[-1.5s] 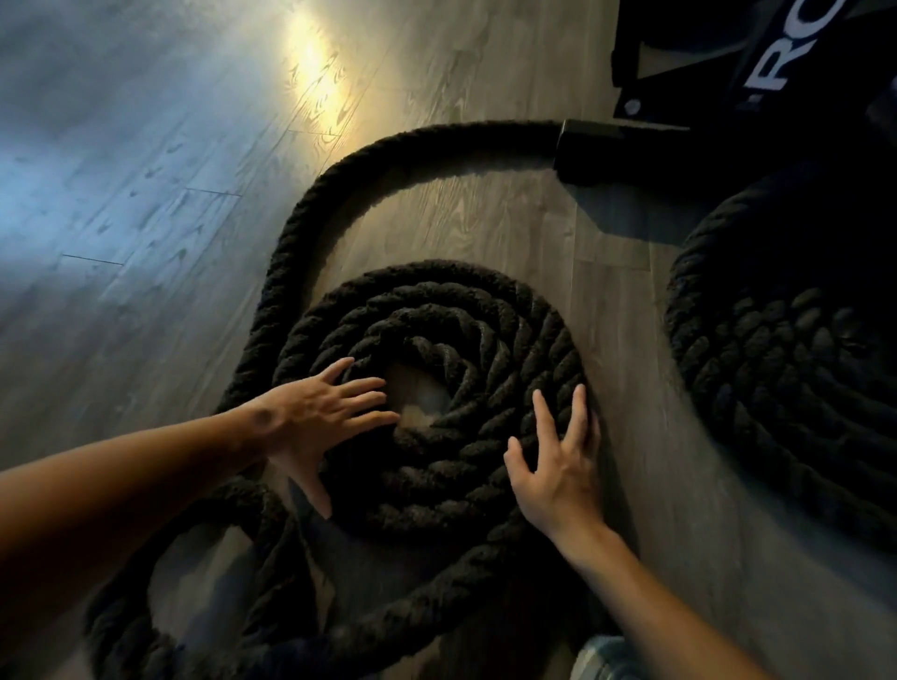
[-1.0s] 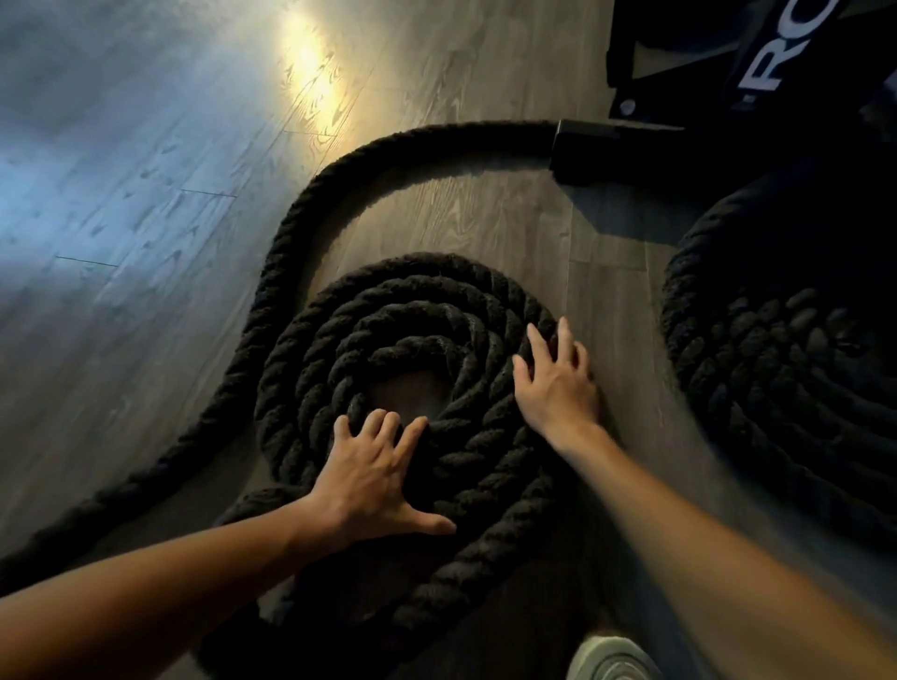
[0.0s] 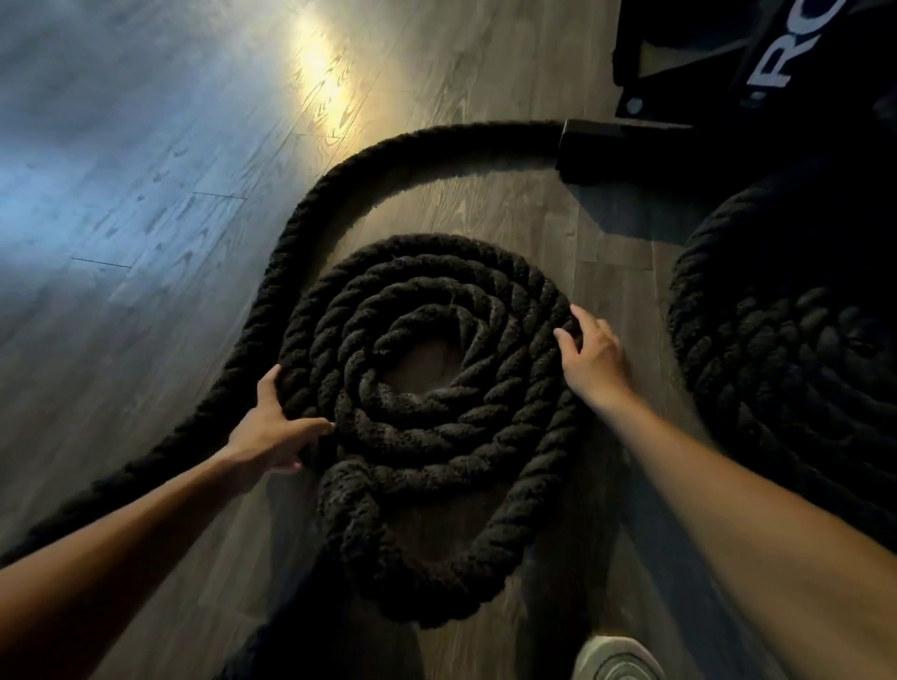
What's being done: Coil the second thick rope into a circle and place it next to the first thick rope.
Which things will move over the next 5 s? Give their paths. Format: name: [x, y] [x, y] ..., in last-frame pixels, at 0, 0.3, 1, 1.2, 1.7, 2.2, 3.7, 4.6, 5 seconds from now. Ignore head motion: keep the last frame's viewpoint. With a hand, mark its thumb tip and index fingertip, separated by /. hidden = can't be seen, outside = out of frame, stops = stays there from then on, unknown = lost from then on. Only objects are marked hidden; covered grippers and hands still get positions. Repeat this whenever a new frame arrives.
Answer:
thick black rope: [428, 367] [430, 367] [422, 338] [422, 338] [418, 339] [420, 342] [420, 346] [435, 408] [432, 412]
left hand: [327, 427]/[280, 365] [311, 400]/[279, 367] [307, 376]/[279, 379] [308, 386]/[266, 351] [327, 415]/[294, 381] [308, 390]/[291, 389] [351, 438]/[304, 359] [506, 488]/[465, 418] [384, 427]/[420, 411]
right hand: [562, 335]/[580, 316] [531, 449]/[578, 430] [533, 387]/[588, 362] [539, 409]/[574, 373] [567, 352]/[589, 303] [552, 429]/[616, 401] [555, 375]/[557, 317] [578, 398]/[576, 353] [589, 390]/[612, 353]

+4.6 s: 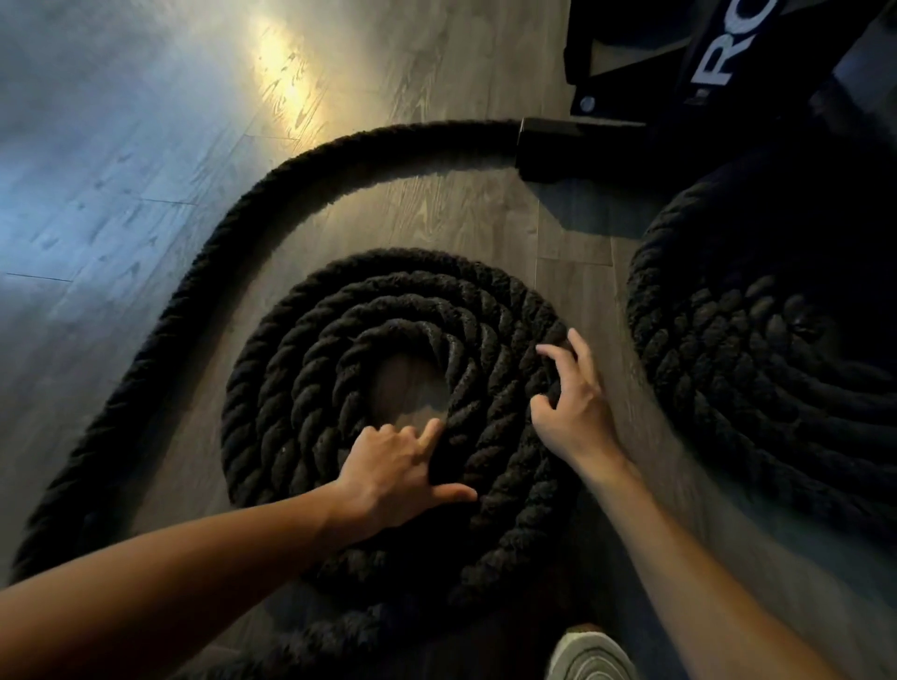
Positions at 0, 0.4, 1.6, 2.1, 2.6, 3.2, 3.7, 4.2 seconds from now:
thick black rope: [399, 414] [397, 417] [379, 393] [367, 397] [370, 429] [384, 397] [405, 389] [436, 354]
left hand: [472, 490]/[431, 422] [346, 436]/[385, 417] [357, 415]/[359, 378] [391, 418]/[355, 404] [371, 465]/[363, 428] [422, 415]/[394, 401] [382, 413]/[385, 378] [454, 380]/[428, 361]
right hand: [542, 395]/[538, 350] [552, 387]/[574, 348] [495, 397]/[533, 349] [483, 420]/[511, 364] [506, 434]/[550, 393] [526, 368]/[547, 327] [515, 442]/[565, 408] [568, 352]/[599, 321]

